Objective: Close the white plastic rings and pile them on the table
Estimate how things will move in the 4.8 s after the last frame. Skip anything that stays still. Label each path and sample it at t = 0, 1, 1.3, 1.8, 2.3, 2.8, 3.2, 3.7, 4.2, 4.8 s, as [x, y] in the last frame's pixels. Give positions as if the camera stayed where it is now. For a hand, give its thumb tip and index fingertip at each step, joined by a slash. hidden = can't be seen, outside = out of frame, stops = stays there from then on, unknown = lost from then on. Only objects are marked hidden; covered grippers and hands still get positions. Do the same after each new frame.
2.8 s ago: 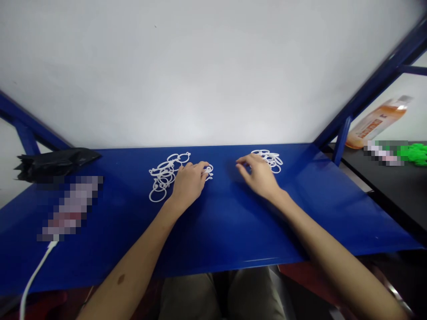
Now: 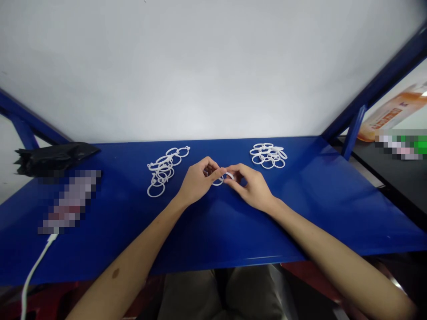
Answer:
white plastic ring: [228, 176] [273, 155] [279, 159] [279, 160] [279, 161] [279, 161] [279, 161] hidden hidden hidden
white plastic ring: [217, 180] [219, 179] [219, 179] [219, 179] [225, 178] [232, 185] [231, 187] [243, 170] [271, 158] hidden
white plastic ring: hidden hidden hidden hidden [202, 169] [202, 169] [202, 169] [206, 170] [209, 171] [218, 173]
left hand: [226, 168]/[218, 172] [227, 182]/[225, 169] [226, 185]/[225, 172] [226, 184]/[226, 172] [233, 181]/[233, 165] [231, 174]/[229, 175] [226, 174]/[227, 177] [225, 174]/[225, 167] [215, 174]/[215, 166] [224, 175]/[224, 167]
right hand: [225, 180]/[225, 173] [273, 151]/[269, 150] [282, 156]/[282, 156] [284, 154]/[282, 154] [230, 175]/[230, 172] [232, 178]/[233, 179] [232, 178]/[235, 183] [247, 165]/[243, 165] [274, 155]/[271, 153] [257, 158]/[253, 157]

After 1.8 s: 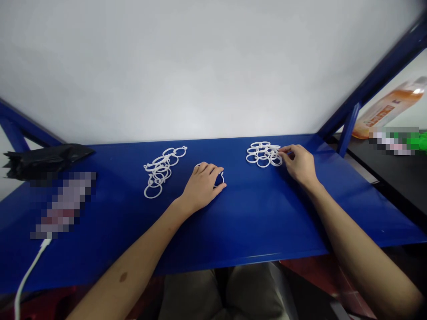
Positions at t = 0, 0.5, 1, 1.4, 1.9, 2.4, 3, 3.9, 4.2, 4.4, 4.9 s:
white plastic ring: [218, 179] [223, 177] [230, 184] [229, 186] [241, 169] [269, 156] hidden hidden hidden hidden hidden
white plastic ring: hidden [200, 169] [200, 169] [200, 169] [203, 170] [207, 171] [215, 172] [235, 188] [237, 191] [251, 161] [275, 156]
white plastic ring: [179, 152] [179, 152] [179, 152] [179, 152] [179, 152] [179, 152] [179, 152] [179, 152] [179, 152] [179, 152] [193, 157]
left hand: [224, 183]/[224, 171] [231, 179]/[230, 164] [228, 173]/[227, 174] [224, 173]/[224, 176] [223, 173]/[223, 166] [212, 173]/[212, 165] [221, 174]/[222, 166] [231, 179]/[226, 179] [231, 181]/[228, 182] [217, 170]/[210, 160] [197, 162]/[195, 160]
right hand: [281, 151]/[280, 152] [227, 174]/[227, 171] [230, 177]/[231, 178] [230, 177]/[233, 181] [245, 164]/[241, 164] [272, 153]/[268, 151] [255, 157]/[251, 155] [233, 182]/[236, 186] [234, 184]/[232, 189] [253, 156]/[249, 155] [276, 148]/[274, 148]

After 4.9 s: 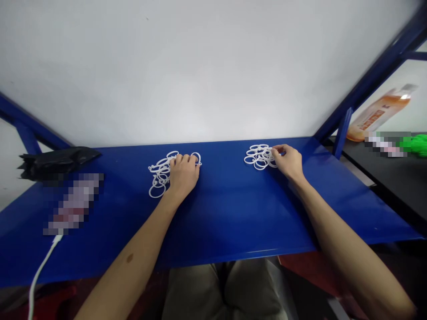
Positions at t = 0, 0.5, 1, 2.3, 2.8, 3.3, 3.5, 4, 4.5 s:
white plastic ring: [195, 159] [206, 162] [234, 170] [233, 188] [259, 160] [266, 159] [267, 158] hidden hidden
white plastic ring: [173, 156] [173, 156] [173, 156] [173, 156] [173, 156] [179, 157] [193, 163] [207, 173] [229, 181]
white plastic ring: hidden hidden hidden hidden hidden hidden hidden [205, 176] [223, 186]
left hand: [199, 164]/[197, 162] [206, 167]/[206, 166] [229, 177]/[231, 178] [226, 176]/[222, 187] [206, 163]/[202, 163] [191, 166]/[188, 166] [204, 170]/[203, 169] [203, 171]/[206, 169] [226, 179]/[224, 179]
right hand: [274, 150]/[272, 150] [272, 146]/[270, 146] [238, 175]/[236, 159] [234, 183]/[233, 188] [258, 156]/[252, 155] [263, 159]/[263, 160] [264, 155]/[266, 157] [235, 178]/[234, 175] [231, 178]/[228, 177]

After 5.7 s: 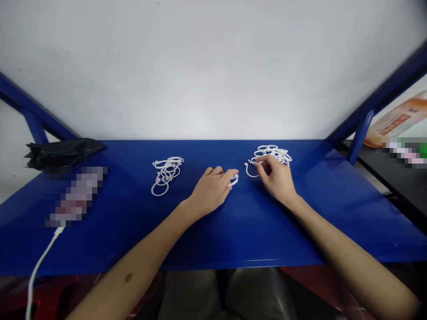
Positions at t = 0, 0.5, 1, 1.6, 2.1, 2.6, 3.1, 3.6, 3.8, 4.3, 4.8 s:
white plastic ring: [252, 169] [240, 189] [241, 193] [279, 162] [285, 161] hidden hidden hidden hidden hidden hidden
white plastic ring: [233, 180] [226, 186] [226, 186] [226, 186] [223, 180] [233, 181] [243, 185] [244, 185] [244, 190] [276, 159] [288, 158]
left hand: [229, 186]/[238, 174] [236, 179]/[235, 177] [235, 178]/[233, 187] [233, 189]/[226, 169] [226, 185]/[226, 172] [239, 186]/[236, 168] [235, 176]/[233, 179] [238, 176]/[232, 174] [239, 179]/[232, 181] [205, 161]/[197, 153] [202, 164]/[200, 159]
right hand: [257, 163]/[256, 162] [241, 181]/[241, 184] [240, 187]/[241, 191] [281, 157]/[278, 155] [282, 159]/[279, 155] [238, 180]/[238, 181] [241, 180]/[235, 182] [240, 179]/[239, 181] [239, 184]/[237, 188] [273, 151]/[268, 150] [287, 148]/[284, 150]

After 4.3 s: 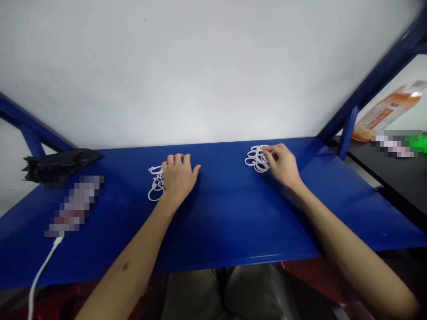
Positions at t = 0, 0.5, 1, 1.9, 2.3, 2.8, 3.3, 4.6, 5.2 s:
white plastic ring: [265, 158] [278, 157] hidden hidden hidden hidden hidden hidden hidden
white plastic ring: hidden hidden [218, 177] [227, 181] [232, 181] [232, 189] [242, 170] hidden hidden
left hand: [199, 164]/[192, 156] [197, 167]/[194, 162] [214, 180]/[221, 173] [226, 181]/[228, 178] [226, 177]/[227, 178] [228, 182]/[228, 181] [214, 172]/[210, 166] [226, 174]/[229, 175] [227, 186]/[232, 174]
right hand: [264, 151]/[259, 150] [278, 147]/[276, 149] [255, 158]/[251, 158] [233, 188]/[233, 188] [233, 184]/[231, 180] [232, 181]/[233, 185] [246, 165]/[242, 166] [232, 181]/[227, 176] [238, 176]/[234, 175]

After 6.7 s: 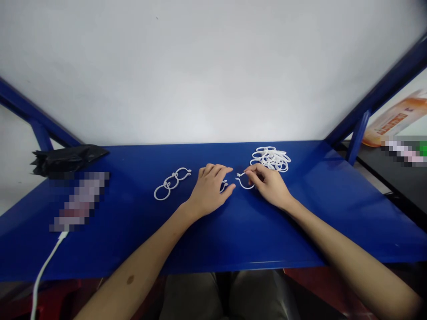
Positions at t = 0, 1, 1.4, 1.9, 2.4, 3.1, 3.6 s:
white plastic ring: [246, 180] [237, 192] [237, 197] [290, 156] [284, 166] stops
white plastic ring: hidden hidden hidden [214, 181] [214, 181] [212, 183] [223, 186]
left hand: [232, 183]/[233, 172] [236, 178]/[230, 182] [231, 184]/[232, 188] [220, 180]/[222, 174] [219, 179]/[216, 176] [210, 176]/[212, 177] [223, 178]/[222, 181]
right hand: [247, 171]/[245, 175] [238, 186]/[238, 188] [240, 193]/[239, 197] [290, 153]/[287, 153] [285, 165]/[289, 168] [292, 159]/[293, 162] [235, 197]/[229, 186]

